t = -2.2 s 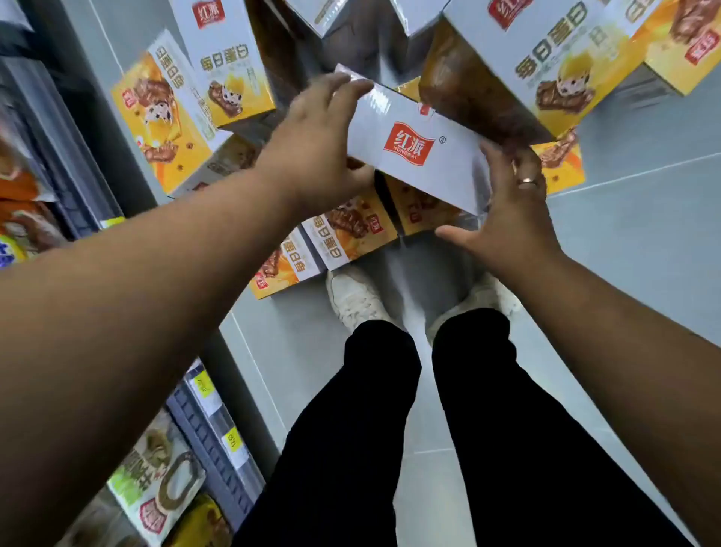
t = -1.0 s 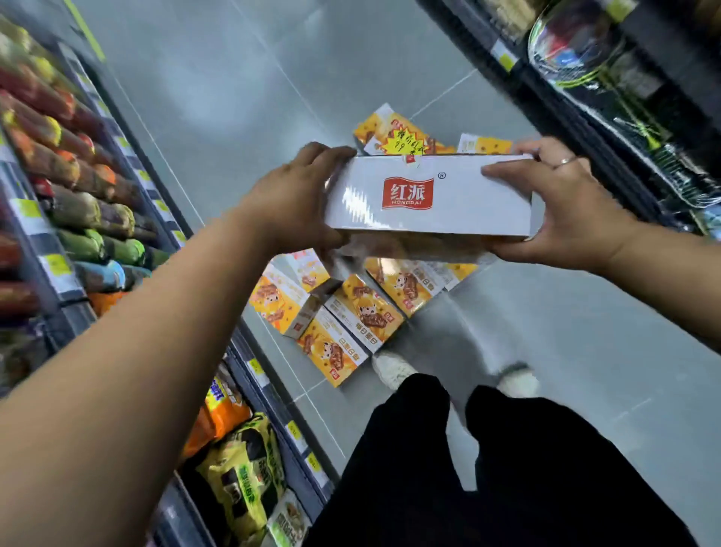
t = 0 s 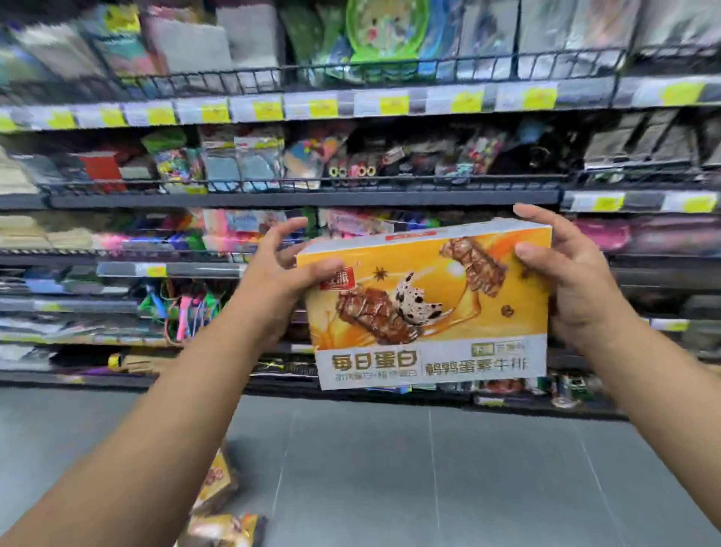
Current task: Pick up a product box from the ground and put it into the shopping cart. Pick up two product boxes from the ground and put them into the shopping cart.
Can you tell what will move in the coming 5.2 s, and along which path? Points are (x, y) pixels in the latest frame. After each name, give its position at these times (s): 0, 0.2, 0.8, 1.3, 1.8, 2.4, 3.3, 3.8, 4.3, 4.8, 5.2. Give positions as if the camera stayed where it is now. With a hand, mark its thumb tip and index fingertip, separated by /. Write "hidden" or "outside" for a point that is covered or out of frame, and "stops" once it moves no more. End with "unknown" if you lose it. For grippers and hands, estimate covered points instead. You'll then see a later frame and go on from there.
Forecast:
yellow and white snack box: (426, 305) (518, 279) outside outside outside outside outside outside outside outside outside
left hand: (348, 270)/(315, 223) (449, 220)/(415, 188) outside outside outside outside outside outside outside outside outside
right hand: (506, 253)/(514, 212) (625, 238)/(635, 200) outside unknown

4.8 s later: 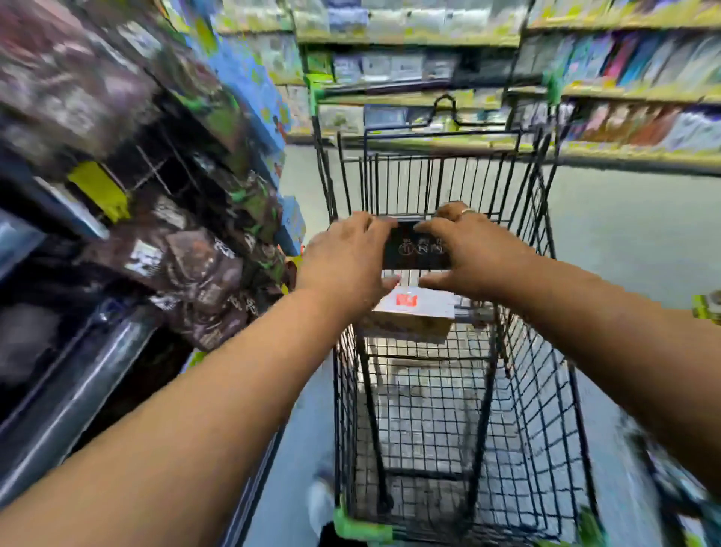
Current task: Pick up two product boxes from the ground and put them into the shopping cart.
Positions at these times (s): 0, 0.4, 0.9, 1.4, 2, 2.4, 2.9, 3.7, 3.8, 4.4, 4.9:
left hand: (400, 271)/(392, 216) outside unknown
right hand: (415, 281)/(413, 219) (32, 371)/outside unknown

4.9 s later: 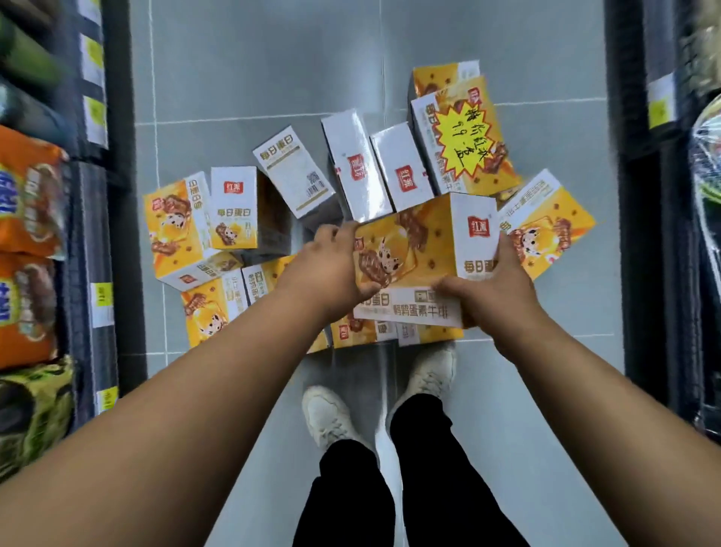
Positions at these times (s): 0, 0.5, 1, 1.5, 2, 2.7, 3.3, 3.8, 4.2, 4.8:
yellow and white snack box: (424, 259) hidden hidden hidden hidden hidden hidden hidden outside outside

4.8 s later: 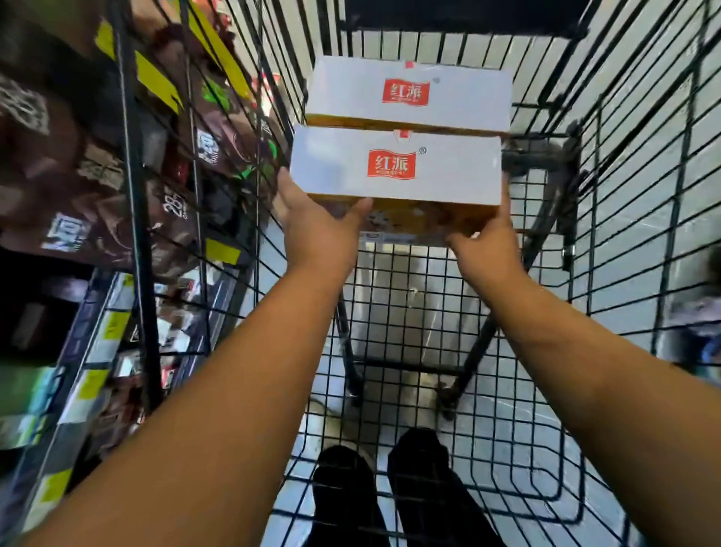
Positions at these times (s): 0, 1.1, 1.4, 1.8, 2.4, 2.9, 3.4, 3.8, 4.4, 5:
yellow and white snack box: (397, 180) (371, 224) stops

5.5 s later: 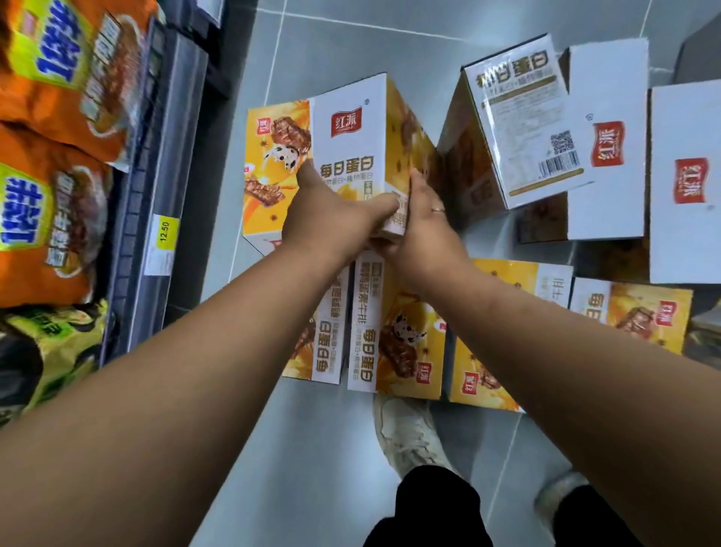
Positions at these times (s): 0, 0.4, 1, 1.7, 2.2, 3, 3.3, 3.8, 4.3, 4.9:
yellow and white snack box: (370, 158) (340, 177) outside hidden hidden hidden hidden hidden hidden hidden
left hand: (394, 197)/(335, 164) (287, 223)/(264, 212) unknown
right hand: (370, 233)/(419, 164) (369, 268)/(413, 159) unknown

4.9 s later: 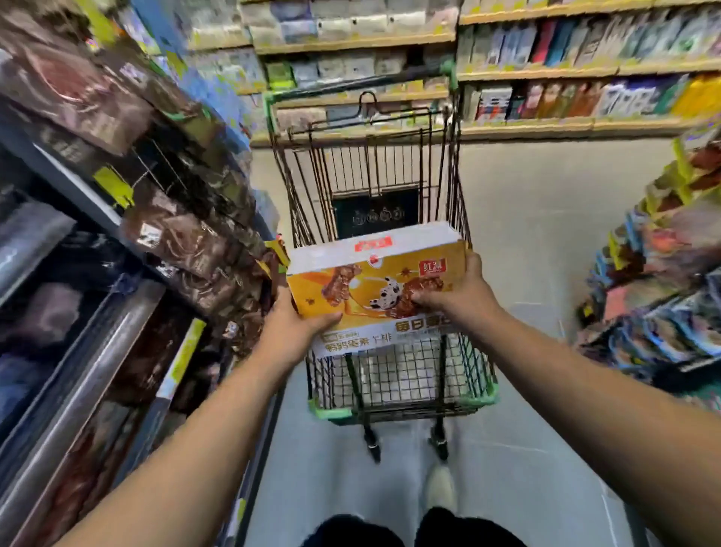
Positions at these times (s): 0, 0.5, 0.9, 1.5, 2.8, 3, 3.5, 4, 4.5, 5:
yellow and white snack box: (379, 289) (390, 306) (372, 306) (365, 306) outside hidden hidden hidden hidden hidden
left hand: (344, 312)/(320, 293) (366, 309)/(343, 297) (355, 320)/(332, 313) (356, 311)/(338, 316) unknown
right hand: (413, 301)/(450, 255) (401, 313)/(428, 291) (388, 319)/(415, 297) (381, 318)/(407, 297) unknown

